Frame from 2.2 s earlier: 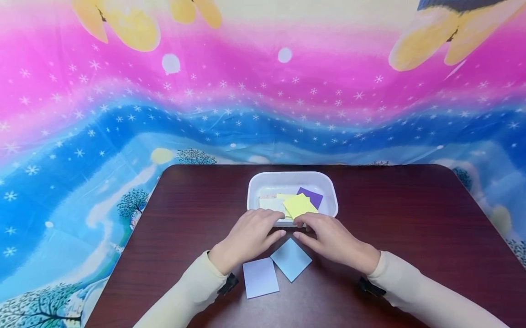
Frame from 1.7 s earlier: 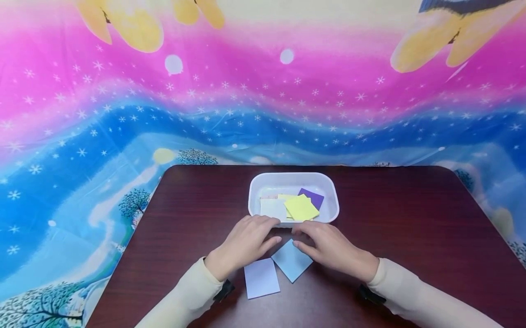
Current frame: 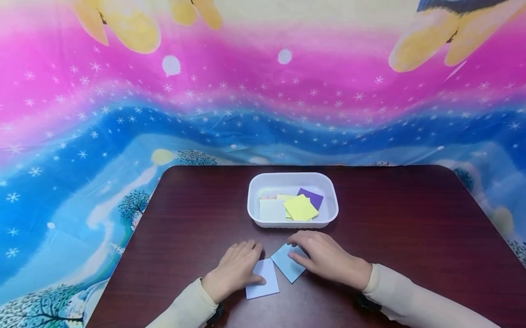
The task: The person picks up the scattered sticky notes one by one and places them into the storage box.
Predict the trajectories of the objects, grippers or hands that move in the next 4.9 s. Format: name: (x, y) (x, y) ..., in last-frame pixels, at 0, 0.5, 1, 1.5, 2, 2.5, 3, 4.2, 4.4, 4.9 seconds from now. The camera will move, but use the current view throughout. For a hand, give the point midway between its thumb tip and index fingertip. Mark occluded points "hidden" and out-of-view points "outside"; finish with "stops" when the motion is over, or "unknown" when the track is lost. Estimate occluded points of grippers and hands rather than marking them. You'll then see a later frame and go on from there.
lavender sticky note pad: (261, 279) (260, 278) (260, 277) (256, 274) (253, 269) (250, 262) (249, 255) (250, 242) (250, 238) (252, 230)
left hand: (265, 270) (263, 274) (264, 272) (261, 265) (257, 262) (254, 258) (251, 253) (252, 240) (252, 236) (252, 229)
right hand: (291, 250) (290, 252) (290, 252) (289, 251) (289, 250) (288, 249) (285, 246) (285, 241) (286, 239) (288, 233)

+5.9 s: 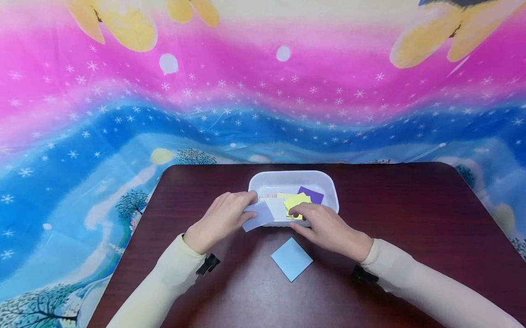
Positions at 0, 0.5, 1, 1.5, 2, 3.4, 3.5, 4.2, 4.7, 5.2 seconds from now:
lavender sticky note pad: (256, 216) (263, 211) (267, 203) (267, 202) (270, 205) stops
left hand: (256, 214) (263, 208) (267, 199) (269, 197) (273, 201) (279, 195) (279, 195) (280, 197) (279, 205) (277, 214)
right hand: (293, 221) (295, 218) (299, 211) (299, 209) (300, 208) (299, 208) (299, 208) (299, 209) (297, 214) (294, 224)

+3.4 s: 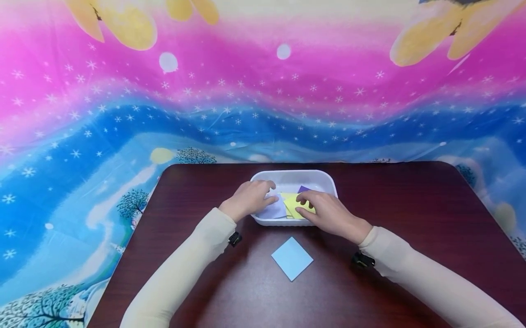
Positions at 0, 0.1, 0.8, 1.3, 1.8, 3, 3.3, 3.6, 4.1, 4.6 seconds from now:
left hand: (279, 194) (279, 194) (279, 196) (279, 204) (277, 212) (277, 234) (277, 237) (276, 241) (273, 244) (272, 246)
right hand: (299, 207) (299, 207) (298, 208) (297, 213) (294, 222) (291, 241) (291, 244) (291, 246) (290, 249) (288, 249)

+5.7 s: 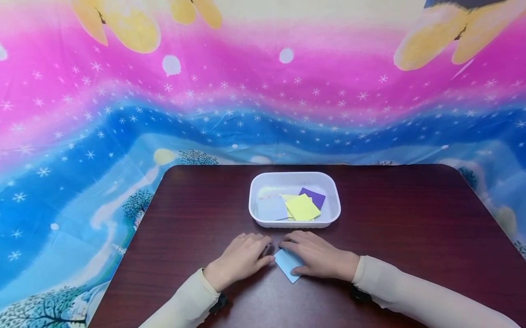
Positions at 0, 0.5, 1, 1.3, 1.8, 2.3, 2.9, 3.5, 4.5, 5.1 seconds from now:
light blue sticky note pad: (293, 261) (296, 264) (299, 266) (301, 264) (301, 262) (303, 261) (306, 256) (309, 250) (314, 241) (316, 235)
left hand: (273, 254) (274, 254) (275, 254) (275, 253) (276, 254) (277, 254) (280, 253) (284, 251) (288, 242) (290, 235)
right hand: (287, 260) (290, 262) (294, 257) (295, 252) (296, 251) (297, 251) (300, 248) (305, 243) (309, 235) (313, 228)

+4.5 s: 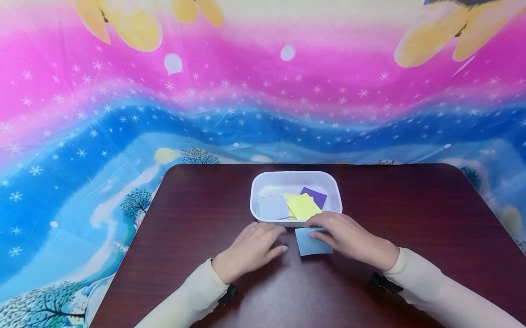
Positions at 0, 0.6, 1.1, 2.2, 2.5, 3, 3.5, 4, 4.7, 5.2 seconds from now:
light blue sticky note pad: (314, 241) (317, 234) (319, 228) (318, 216) (317, 213) (315, 209) (316, 206) (314, 203) (309, 206) (308, 206)
left hand: (289, 241) (290, 234) (290, 229) (289, 217) (289, 216) (288, 212) (288, 208) stops
right hand: (310, 235) (314, 228) (315, 222) (315, 209) (314, 205) (314, 202) (313, 199) (311, 196) (307, 198) (308, 198)

